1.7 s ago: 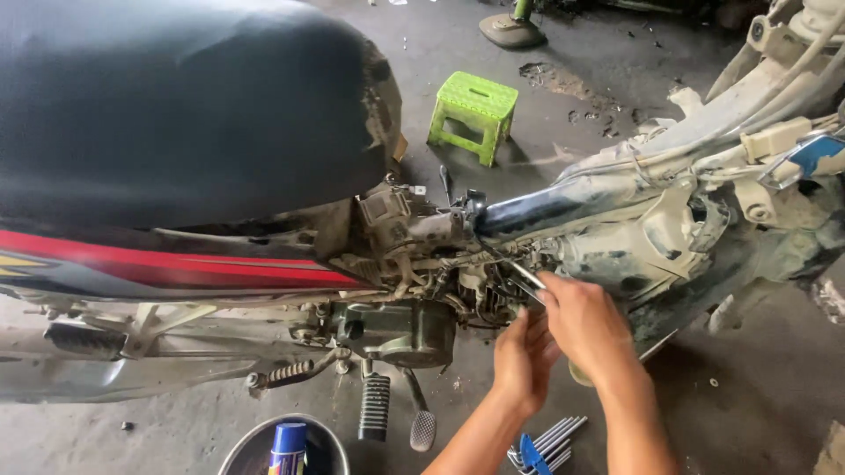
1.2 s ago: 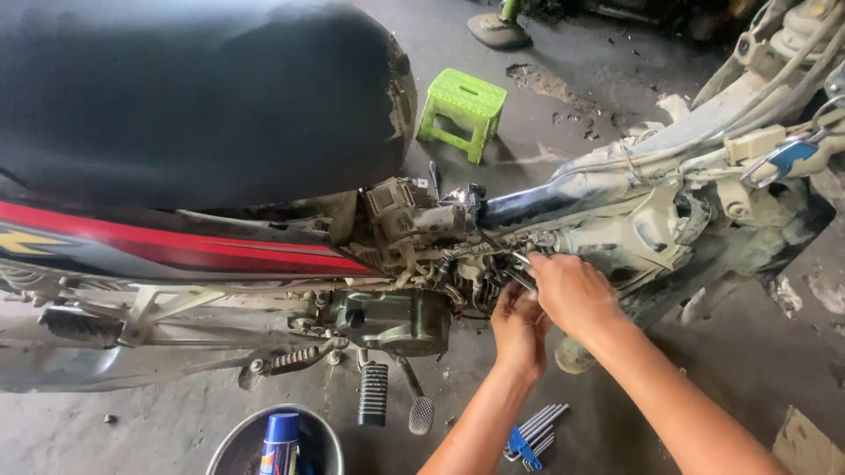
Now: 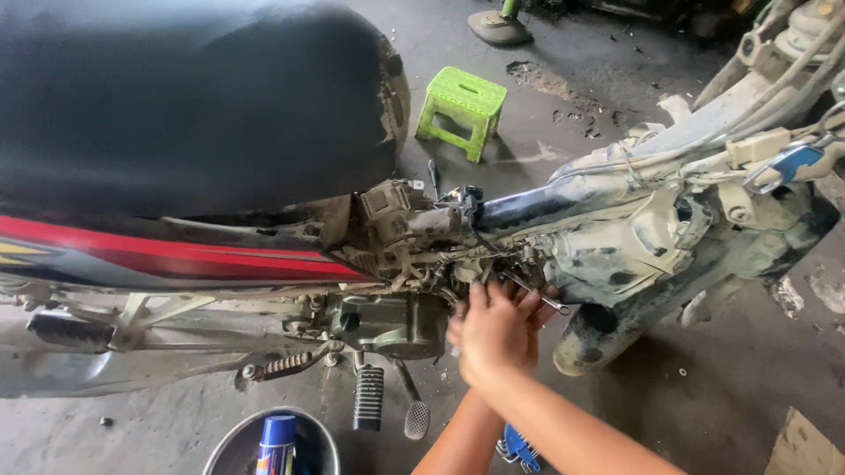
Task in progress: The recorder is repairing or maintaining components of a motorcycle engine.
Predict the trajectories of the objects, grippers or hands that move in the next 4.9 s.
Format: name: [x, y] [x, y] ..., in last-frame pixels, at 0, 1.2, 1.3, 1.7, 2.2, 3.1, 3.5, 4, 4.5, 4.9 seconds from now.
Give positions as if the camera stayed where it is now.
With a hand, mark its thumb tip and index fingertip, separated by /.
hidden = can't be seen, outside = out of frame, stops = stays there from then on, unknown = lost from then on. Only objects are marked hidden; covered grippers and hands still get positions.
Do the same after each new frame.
long silver socket wrench: [465, 321] [531, 272] [522, 278] [483, 322] [533, 274] [484, 322] [530, 274] [511, 301] [524, 276] [526, 270]
thin metal ring spanner: [536, 293] [518, 284] [515, 283] [540, 297] [519, 285] [543, 301] [516, 284] stops
left hand: [514, 312]/[505, 302] [531, 296]/[528, 277] [530, 295]/[528, 278] [532, 293]/[522, 281] [532, 293]/[529, 281] [509, 297]/[520, 289] [527, 295]/[526, 280] [519, 295]/[521, 284] stops
right hand: [481, 289]/[476, 295] [533, 281]/[537, 279] [521, 283]/[527, 287] [483, 286]/[477, 288] [530, 270]/[530, 265] [484, 284]/[491, 291] [524, 270]/[527, 268] [500, 282]/[505, 292] [517, 275]/[525, 280] [531, 280]/[531, 271]

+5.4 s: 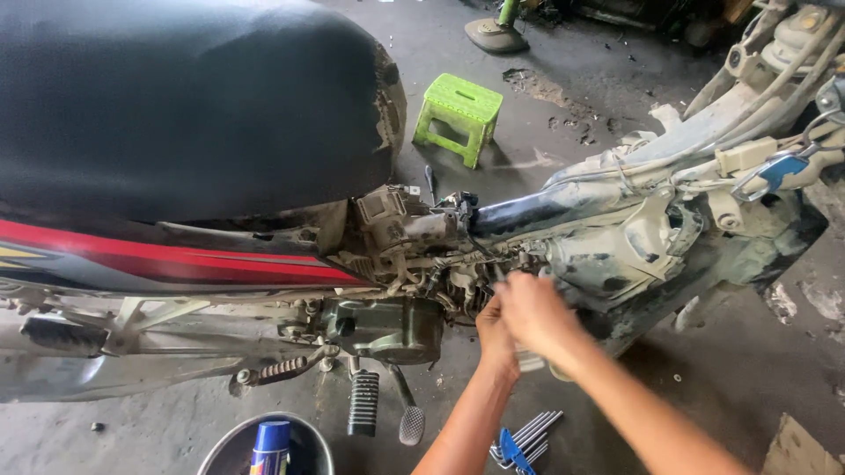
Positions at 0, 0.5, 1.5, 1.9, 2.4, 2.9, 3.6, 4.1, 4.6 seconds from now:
long silver socket wrench: [510, 303] [526, 277] [460, 317] [526, 280] [527, 278] [524, 278] [474, 323] [525, 279] [478, 324]
thin metal ring spanner: [512, 286] [512, 286] [535, 303] [512, 288] stops
left hand: [514, 303]/[517, 286] [523, 299]/[522, 283] [493, 300]/[512, 293] [521, 304]/[519, 287] [524, 299]/[524, 286] [522, 299]/[520, 281] [500, 306]/[513, 294] [521, 301]/[522, 290] [500, 304]/[510, 291]
right hand: [498, 285]/[507, 295] [520, 276]/[527, 281] [470, 286]/[472, 302] [520, 280]/[528, 288] [527, 279]/[530, 278] [517, 275]/[522, 278] [476, 293]/[468, 304] [518, 279]/[520, 272] [477, 288]/[474, 294]

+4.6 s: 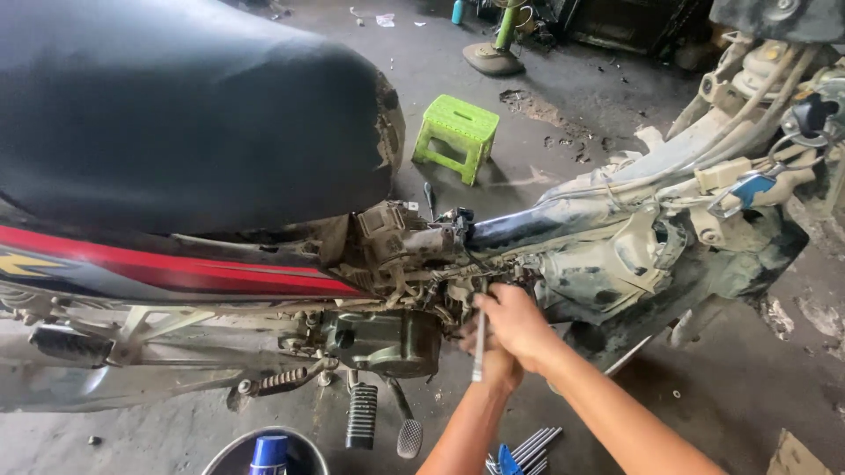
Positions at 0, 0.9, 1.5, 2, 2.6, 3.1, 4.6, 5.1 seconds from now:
long silver socket wrench: [481, 331] [526, 285] [519, 291] [514, 294] [519, 292] [503, 308] [518, 290] [507, 314]
left hand: [501, 313]/[511, 300] [525, 310]/[523, 304] [523, 312]/[522, 296] [510, 311]/[516, 301] [526, 312]/[519, 294] [503, 309]/[509, 299] [521, 311]/[518, 294] [511, 315]/[512, 296]
right hand: [479, 296]/[477, 302] [520, 287]/[528, 289] [512, 291]/[521, 302] [509, 295]/[515, 305] [518, 292]/[524, 296] [497, 295]/[500, 305] [515, 286]/[523, 297] [495, 294]/[501, 313]

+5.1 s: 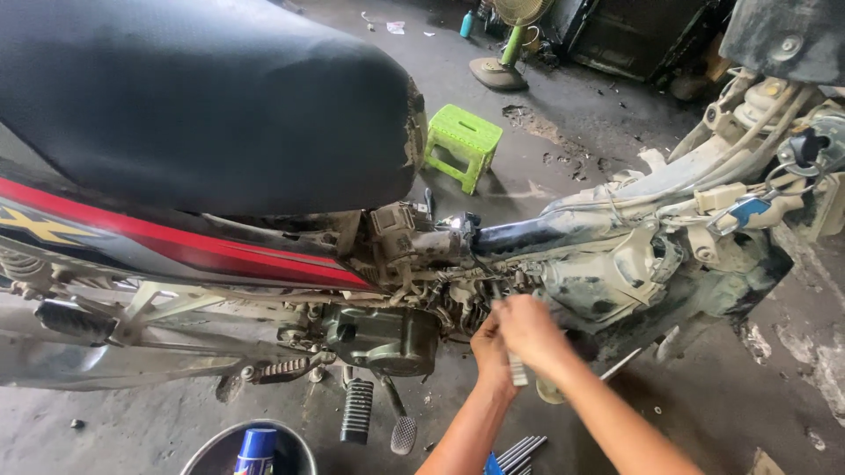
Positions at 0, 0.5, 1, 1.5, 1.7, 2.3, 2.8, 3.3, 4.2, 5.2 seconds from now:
long silver socket wrench: [506, 323] [512, 304] [523, 293] [522, 297] [521, 294] [499, 337] [518, 292] [487, 337] [522, 293] [476, 339]
left hand: [507, 325]/[508, 307] [515, 317]/[514, 306] [520, 318]/[516, 303] [518, 320]/[513, 306] [517, 318]/[514, 307] [501, 320]/[508, 310] [518, 319]/[511, 303] [508, 322]/[512, 313] [517, 320]/[511, 302] [477, 327]/[488, 316]
right hand: [495, 303]/[500, 322] [508, 304]/[511, 310] [518, 294]/[521, 294] [523, 306]/[525, 301] [525, 305]/[524, 298] [488, 305]/[487, 316] [521, 305]/[523, 295] [479, 303]/[480, 310] [516, 294]/[517, 288] [472, 305]/[470, 309]

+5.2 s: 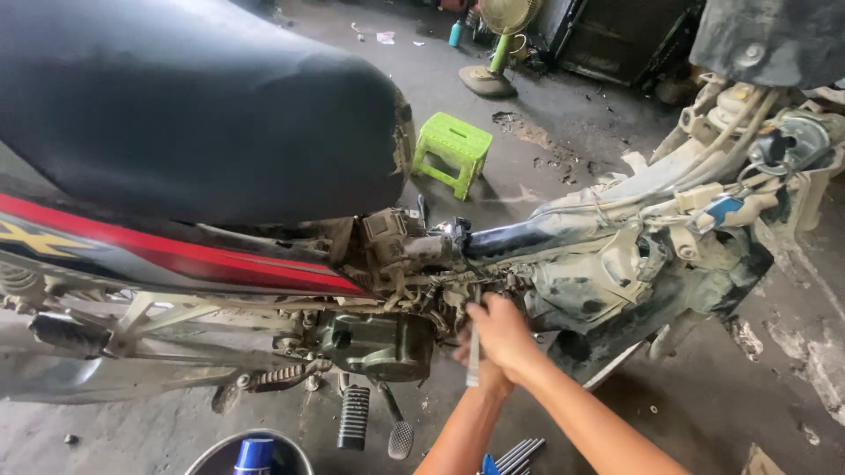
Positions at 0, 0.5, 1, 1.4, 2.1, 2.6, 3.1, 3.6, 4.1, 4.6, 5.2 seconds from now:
long silver socket wrench: [474, 339] [514, 298] [508, 300] [493, 338] [516, 296] [502, 308] [517, 296] [472, 332] [469, 333] [516, 299] [517, 297]
left hand: [475, 327]/[486, 317] [516, 317]/[497, 304] [515, 318]/[495, 302] [500, 318]/[498, 303] [514, 320]/[488, 300] [503, 315]/[498, 304] [514, 320]/[485, 303] [500, 329]/[493, 322] [503, 325]/[494, 317] [515, 321]/[486, 300] [508, 317]/[495, 294]
right hand: [470, 306]/[468, 310] [511, 295]/[511, 282] [503, 299]/[505, 303] [484, 305]/[484, 310] [517, 304]/[519, 301] [498, 305]/[500, 307] [522, 305]/[523, 299] [473, 309]/[471, 313] [470, 310]/[467, 312] [516, 297]/[516, 292] [515, 296]/[518, 296]

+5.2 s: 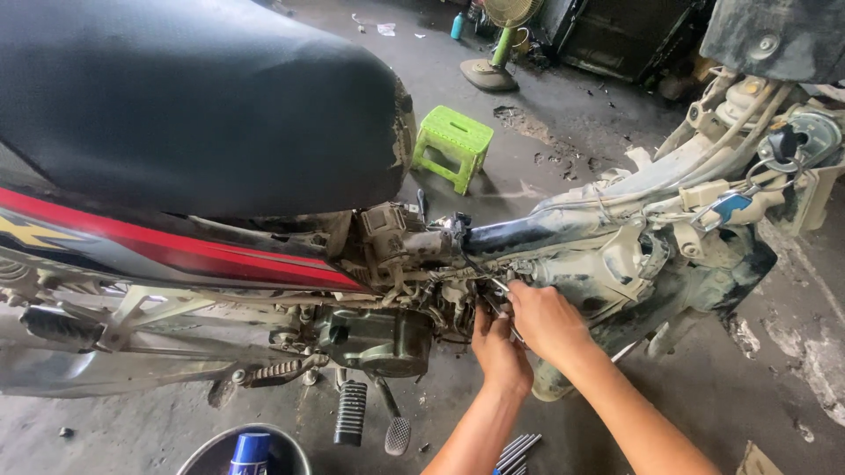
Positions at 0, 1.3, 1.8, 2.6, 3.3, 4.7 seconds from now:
long silver socket wrench: [515, 294] [507, 305] [502, 301] [515, 294] [498, 299] [511, 294]
left hand: [505, 315]/[493, 292] [500, 313]/[493, 296] [496, 314]/[491, 299] [502, 311]/[490, 294] [488, 311]/[489, 297] [499, 310]/[489, 293]
right hand: [513, 294]/[516, 293] [498, 300]/[501, 313] [496, 302]/[495, 314] [509, 291]/[510, 305] [493, 300]/[489, 314] [508, 292]/[512, 301]

